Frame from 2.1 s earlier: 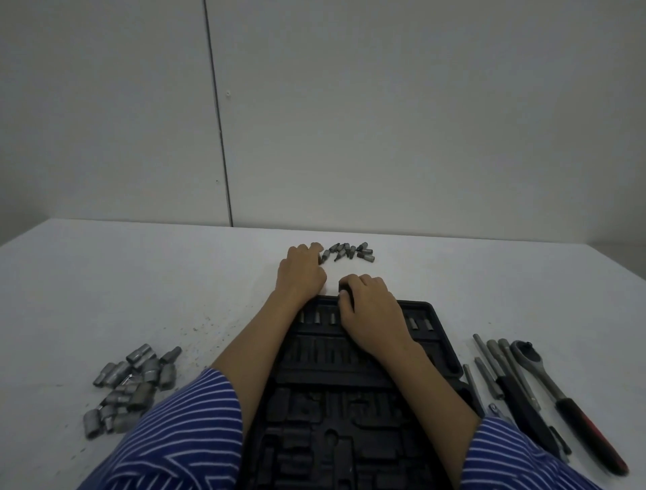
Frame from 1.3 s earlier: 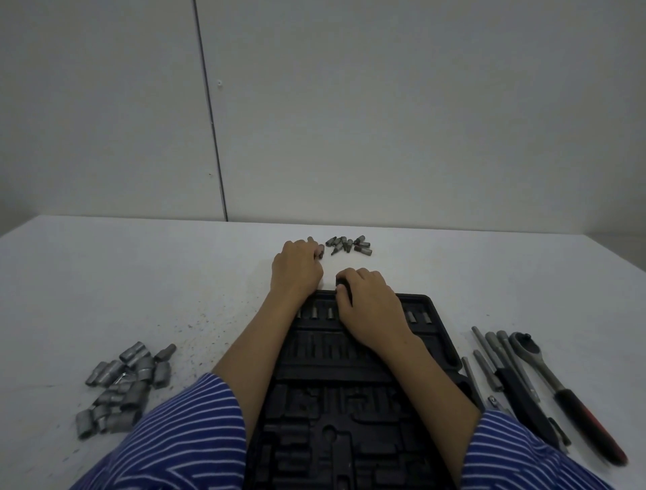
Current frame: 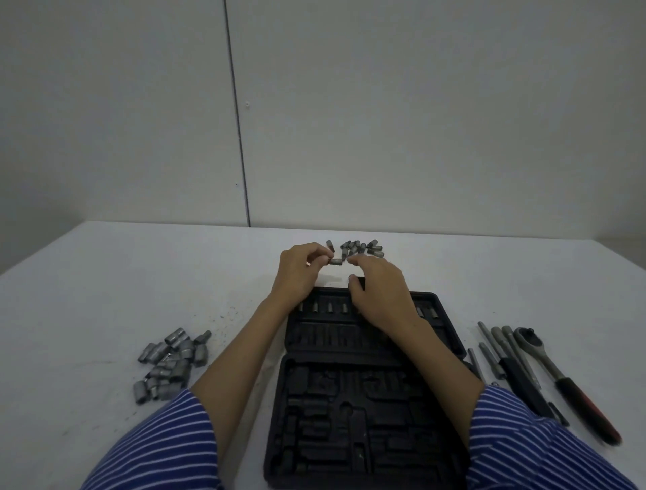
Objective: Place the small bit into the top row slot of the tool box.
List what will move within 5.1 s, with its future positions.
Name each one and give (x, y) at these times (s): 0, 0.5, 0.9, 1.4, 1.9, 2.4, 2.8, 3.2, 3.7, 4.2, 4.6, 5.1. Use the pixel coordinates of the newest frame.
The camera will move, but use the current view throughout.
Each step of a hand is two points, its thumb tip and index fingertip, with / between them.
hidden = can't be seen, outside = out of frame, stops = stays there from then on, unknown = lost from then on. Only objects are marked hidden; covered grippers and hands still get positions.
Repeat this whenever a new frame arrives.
small silver bit socket: (336, 262) (331, 277) hidden hidden hidden hidden (297, 336) stops
left hand: (323, 256)/(332, 257) (323, 270)/(334, 270) (300, 285)/(314, 274) (291, 289)/(312, 282) (292, 288)/(314, 283) (294, 284)/(316, 281) (293, 285)/(315, 283) (294, 285)/(316, 284) (293, 286)/(315, 284) (297, 289)/(317, 284) (316, 283)/(327, 282) (321, 267)/(328, 266)
right hand: (352, 273)/(348, 256) (334, 279)/(336, 272) (318, 305)/(318, 305) (298, 324)/(300, 317) (299, 328)/(297, 319) (301, 327)/(295, 322) (324, 328)/(296, 325) (329, 330)/(295, 329) (333, 331)/(296, 329) (326, 315)/(307, 314) (340, 285)/(336, 270) (338, 288)/(338, 283)

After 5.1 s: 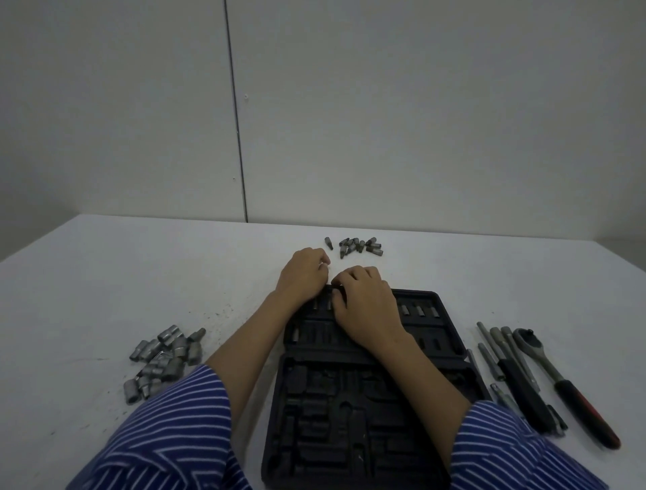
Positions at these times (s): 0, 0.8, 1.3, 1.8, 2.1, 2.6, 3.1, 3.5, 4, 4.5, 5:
small silver bit socket: (328, 242) (327, 252) (326, 258) (328, 253) (329, 263) (324, 275) (320, 296) (316, 314) (311, 337) stops
left hand: (319, 265)/(326, 263) (316, 245)/(330, 241) (320, 254)/(322, 253) (325, 256)/(324, 255) (325, 262)/(324, 264) (319, 267)/(325, 271) (299, 282)/(307, 275) stops
right hand: (336, 286)/(336, 281) (336, 286)/(333, 279) (335, 285)/(333, 278) (339, 283)/(334, 270) (316, 283)/(324, 257) (316, 280)/(323, 272) (311, 316)/(313, 307) (309, 333)/(311, 323) (334, 325)/(308, 329) (339, 324)/(308, 330) (341, 327)/(309, 334)

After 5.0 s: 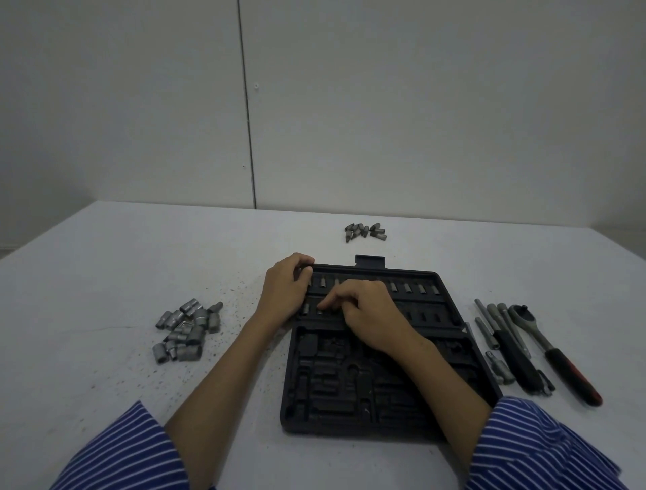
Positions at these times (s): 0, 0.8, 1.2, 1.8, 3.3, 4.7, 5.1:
left hand: (306, 265)/(312, 258) (306, 265)/(312, 259) (312, 262)/(314, 257) (336, 255)/(336, 255) (345, 244)/(349, 246) (326, 259)/(332, 261) (321, 260)/(328, 263)
right hand: (348, 301)/(319, 307) (349, 300)/(318, 303) (345, 292)/(320, 296) (362, 260)/(360, 248) (358, 262)/(358, 253) (351, 260)/(356, 262) (342, 283)/(339, 279)

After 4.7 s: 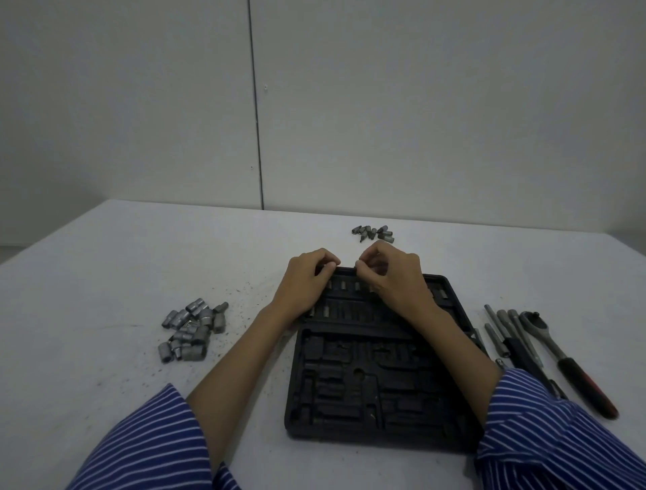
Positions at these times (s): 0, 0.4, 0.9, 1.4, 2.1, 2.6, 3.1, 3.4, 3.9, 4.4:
right hand: (358, 262)/(363, 264) (348, 286)/(345, 282) (340, 310)/(334, 301) (344, 308)/(336, 304) (379, 310)/(336, 310) (385, 309)/(341, 300) stops

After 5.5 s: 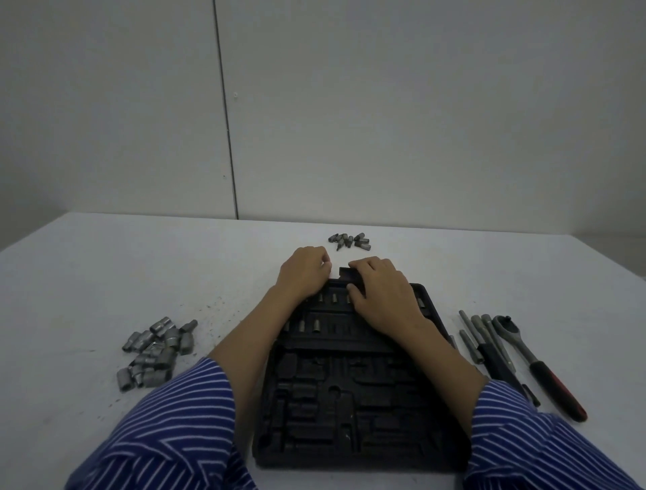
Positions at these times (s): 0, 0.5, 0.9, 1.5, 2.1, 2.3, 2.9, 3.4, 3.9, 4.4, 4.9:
small silver bit socket: (340, 245) (340, 245) (341, 248) (342, 253) (334, 262) (336, 272) (337, 282) (334, 304) (331, 326) stops
left hand: (325, 260)/(326, 263) (334, 246)/(328, 244) (328, 239)/(329, 241) (328, 245)/(330, 248) (328, 247)/(329, 251) (329, 256)/(330, 260) (324, 270)/(330, 271) (323, 281)/(326, 276) stops
right hand: (349, 280)/(351, 259) (350, 280)/(348, 264) (351, 281)/(349, 264) (351, 281)/(348, 262) (341, 278)/(341, 255) (334, 285)/(332, 263) (339, 287)/(332, 272) (329, 320)/(329, 307) (344, 312)/(327, 311) (367, 319)/(330, 320) (371, 327)/(331, 325)

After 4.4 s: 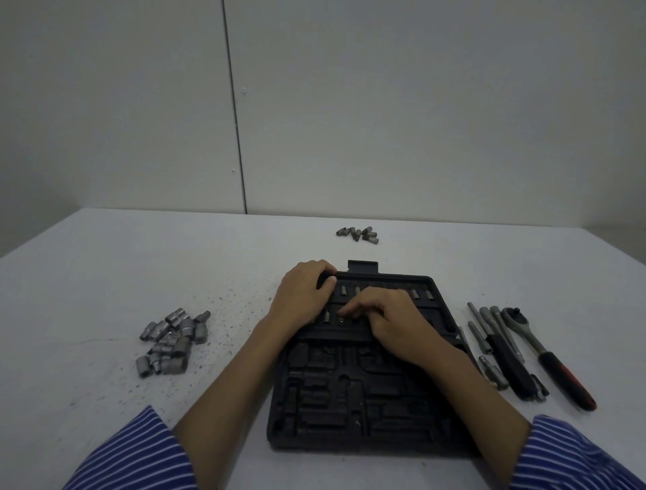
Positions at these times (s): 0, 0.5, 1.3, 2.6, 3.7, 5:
small silver bit socket: (372, 239) (372, 239) (372, 239) (372, 239) hidden (367, 262)
left hand: (331, 274)/(335, 269) (332, 274)/(336, 269) (335, 275)/(336, 268) (368, 245)/(365, 243) (364, 240)/(373, 246) (361, 259)/(366, 253)
right hand: (376, 310)/(340, 312) (379, 318)/(340, 317) (372, 311)/(339, 313) (379, 270)/(374, 259) (378, 271)/(371, 259) (360, 269)/(361, 253)

